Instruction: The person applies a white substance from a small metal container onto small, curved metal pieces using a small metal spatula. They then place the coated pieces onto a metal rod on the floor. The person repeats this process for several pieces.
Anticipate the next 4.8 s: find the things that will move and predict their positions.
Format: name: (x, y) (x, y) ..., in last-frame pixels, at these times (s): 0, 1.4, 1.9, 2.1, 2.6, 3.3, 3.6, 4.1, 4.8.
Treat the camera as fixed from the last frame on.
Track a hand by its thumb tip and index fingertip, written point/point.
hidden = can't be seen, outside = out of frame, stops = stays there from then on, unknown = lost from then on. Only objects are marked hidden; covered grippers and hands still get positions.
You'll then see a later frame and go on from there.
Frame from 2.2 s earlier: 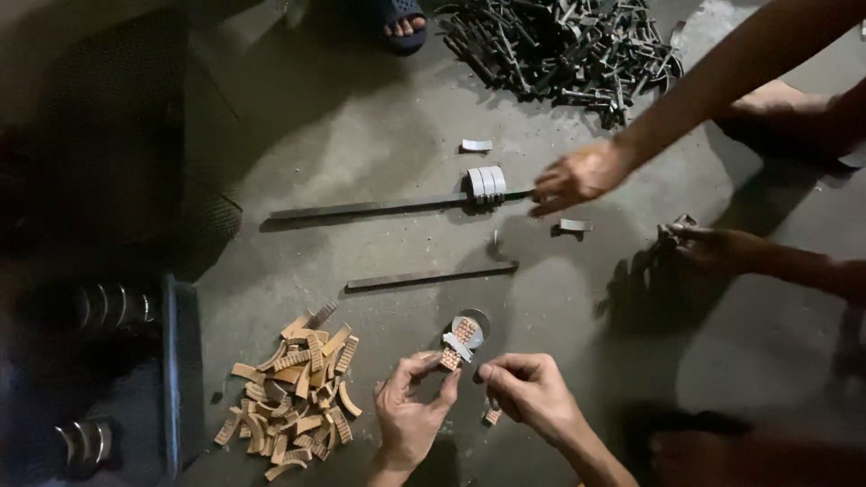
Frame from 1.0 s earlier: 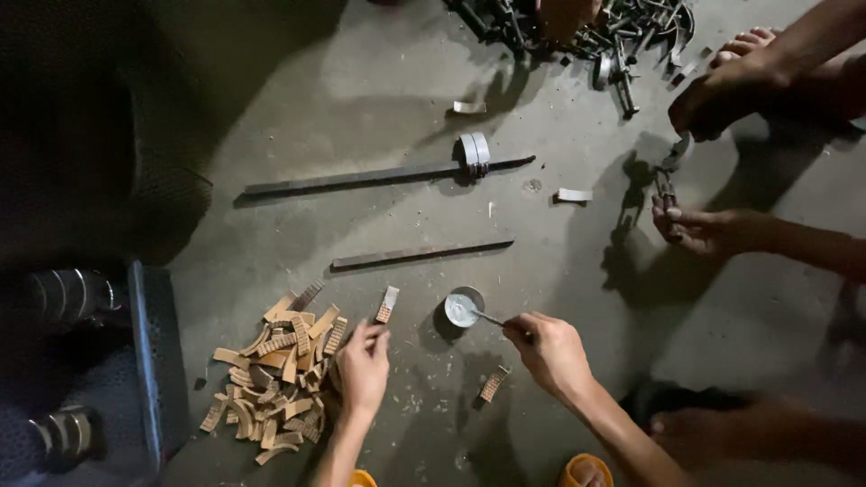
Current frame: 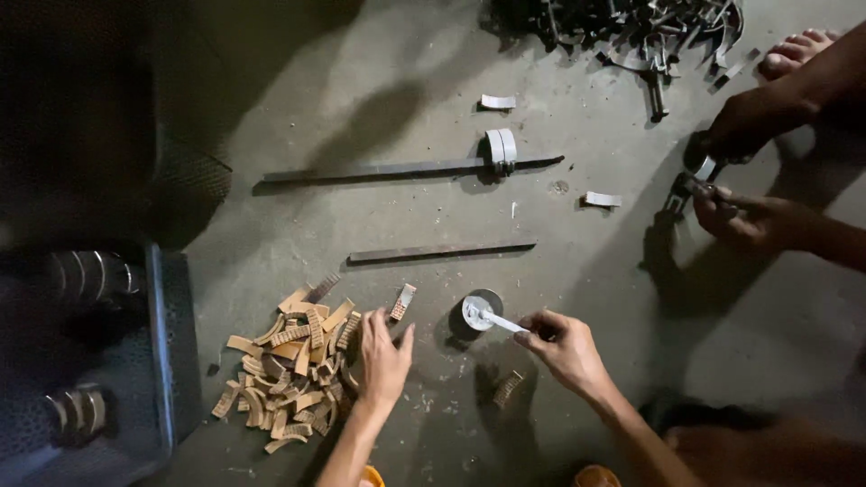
small metal spatula: (505, 323) (489, 350) (530, 308) (525, 315) (482, 345) (493, 320) (534, 293) (499, 285) (495, 343)
curved tan textured pad: (402, 302) (469, 328) (471, 336) (456, 330) (476, 330) (463, 334) (453, 334) (480, 339) (469, 323)
left hand: (413, 325)/(387, 308) (468, 360)/(448, 357) (468, 365)/(449, 348) (449, 358)/(436, 335) (469, 363)/(455, 351) (461, 362)/(443, 358) (433, 338)/(437, 317) (469, 361)/(448, 315) (464, 357)/(447, 344)
right hand: (520, 339)/(521, 332) (504, 367)/(502, 358) (543, 337)/(537, 329) (540, 344)/(534, 335) (501, 363)/(494, 371) (509, 341)/(506, 338) (534, 329)/(529, 321) (501, 322)/(497, 314) (505, 356)/(496, 360)

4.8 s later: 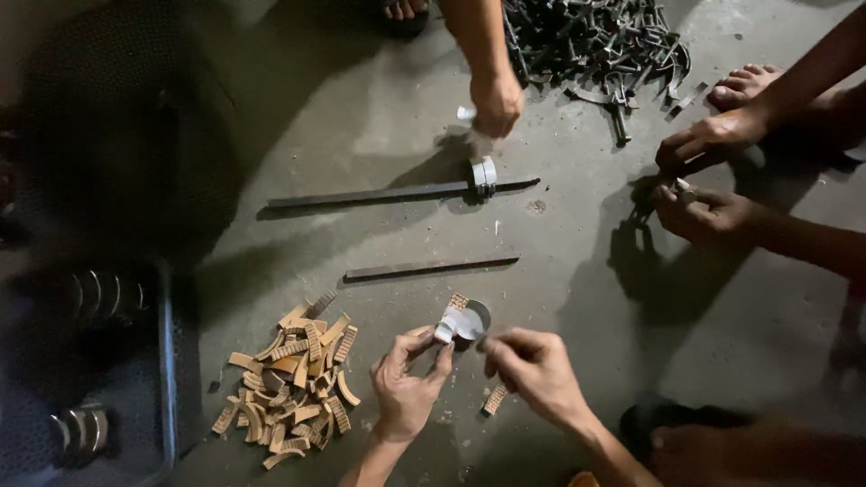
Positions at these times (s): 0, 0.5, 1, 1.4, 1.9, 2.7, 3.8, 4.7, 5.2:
small metal spatula: (476, 337) (467, 340) (540, 284) (581, 307) (555, 292) (500, 327) (491, 329) (476, 297) (482, 320)
curved tan textured pad: (451, 318) (447, 319) (453, 298) (559, 207) (570, 221) stops
curved tan textured pad: (495, 399) (495, 399) (495, 399) (495, 399) (495, 399) (455, 357) (455, 338) (463, 346) (439, 335)
left hand: (449, 352)/(433, 341) (443, 350)/(424, 347) (443, 325)/(435, 309) (545, 214)/(548, 203) (493, 318)/(497, 311) (444, 387)/(437, 366) (450, 366)/(432, 361) (455, 383)/(437, 343) (440, 366)/(424, 346)
right hand: (486, 347)/(479, 353) (481, 354)/(479, 354) (550, 311)/(542, 310) (588, 327)/(578, 328) (566, 312)/(564, 304) (514, 348)/(504, 357) (505, 345)/(503, 348) (486, 328)/(483, 325) (488, 334)/(479, 343)

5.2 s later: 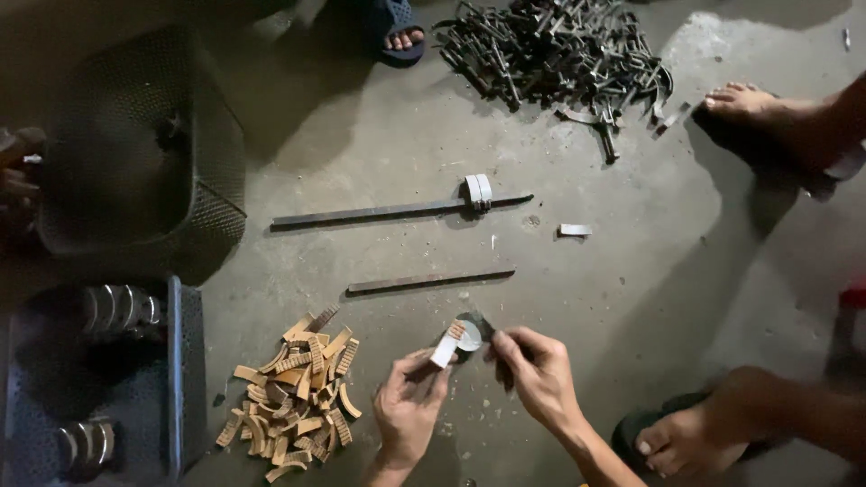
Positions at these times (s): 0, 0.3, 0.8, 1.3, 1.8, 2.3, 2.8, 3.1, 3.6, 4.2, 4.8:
small metal spatula: (489, 329) (465, 351) (467, 336) (509, 367) (541, 352) (487, 350) (486, 365) (472, 368) (492, 342) (473, 360) (481, 355)
curved tan textured pad: (448, 345) (445, 337) (446, 343) (427, 233) (459, 153) stops
left hand: (448, 374)/(432, 355) (445, 364)/(429, 355) (446, 371)/(426, 367) (423, 243)/(419, 231) (436, 170)/(427, 149) (470, 380)/(450, 320) (474, 363)/(465, 326) (474, 368)/(444, 321) (178, 436)/(158, 439) (162, 419)/(166, 410) (34, 458)/(28, 459)
right hand: (494, 342)/(486, 351) (480, 360)/(477, 373) (483, 354)/(481, 357) (524, 385)/(518, 394) (545, 379)/(544, 363) (506, 356)/(514, 358) (499, 373)/(501, 378) (487, 376)/(483, 389) (502, 364)/(507, 357) (491, 377)/(497, 372) (496, 372)/(500, 360)

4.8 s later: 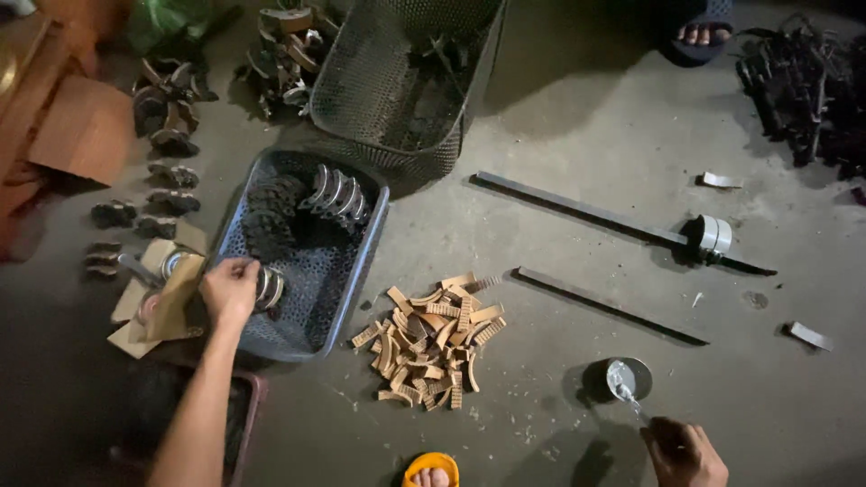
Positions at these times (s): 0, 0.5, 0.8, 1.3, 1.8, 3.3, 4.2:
small metal spatula: (636, 409) (639, 414) (655, 420) (702, 424) (688, 467) (707, 472) (678, 444)
curved metal shoe: (252, 276) (359, 306) (434, 327) (584, 368) (640, 417) (644, 456) (639, 274)
left hand: (255, 266)/(251, 264) (262, 222)/(257, 226) (244, 267)/(254, 258) (597, 418)/(603, 409) (665, 482)/(670, 468) outside/(665, 484) (646, 300)/(649, 291)
right hand: (646, 437)/(659, 429) (651, 450)/(663, 436) (658, 442)/(675, 429) (714, 461)/(696, 457) outside outside (689, 476)/(676, 467)

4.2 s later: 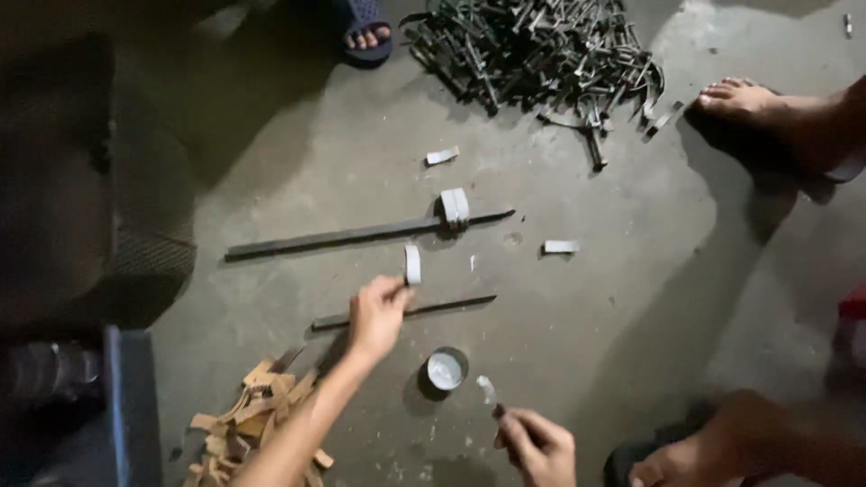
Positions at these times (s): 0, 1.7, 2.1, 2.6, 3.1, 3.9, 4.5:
small metal spatula: (492, 399) (468, 368) (474, 364) (485, 421) (486, 421) (482, 431) (490, 420)
curved metal shoe: (413, 265) (451, 205) stops
curved metal shoe: hidden outside (172, 458) (448, 448) (428, 459) (441, 478) (449, 483)
left hand: (409, 297)/(410, 286) outside (219, 474)/(214, 460) (462, 459)/(461, 435) (454, 461)/(455, 448) outside/(450, 462) outside/(457, 469)
right hand: (508, 422)/(500, 419) (485, 385)/(488, 380) (484, 384)/(488, 373) (508, 440)/(502, 448) (516, 445)/(516, 440) (505, 449)/(502, 447) (512, 432)/(508, 446)

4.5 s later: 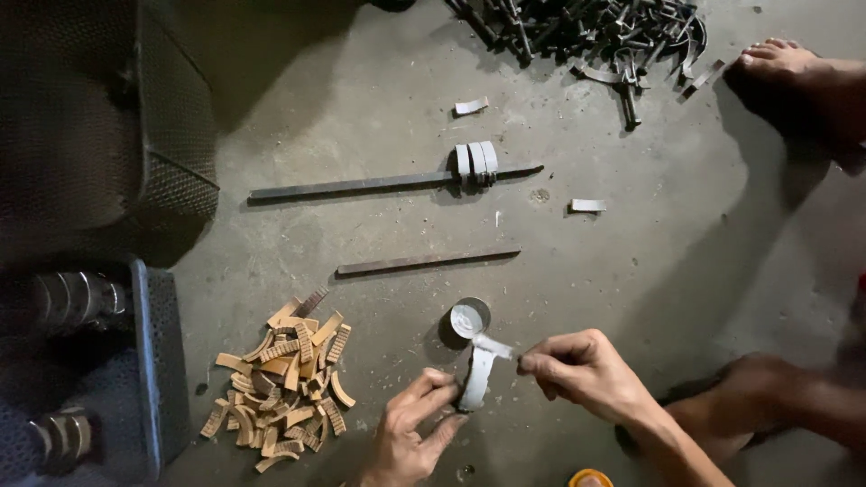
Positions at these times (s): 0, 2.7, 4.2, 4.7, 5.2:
small metal spatula: (503, 352) (515, 315) (508, 372) (523, 359) (532, 309)
curved metal shoe: (478, 375) (456, 156) stops
curved metal shoe: hidden (247, 372) (490, 369) (505, 391) (473, 325)
left hand: (464, 420)/(470, 393) (264, 372)/(273, 352) (490, 416)/(484, 390) (481, 429)/(486, 402) (463, 364)/(466, 352)
right hand: (525, 362)/(519, 376) (530, 339)/(521, 336) (533, 392)/(530, 389) (542, 374)/(542, 388) (542, 341)/(539, 320)

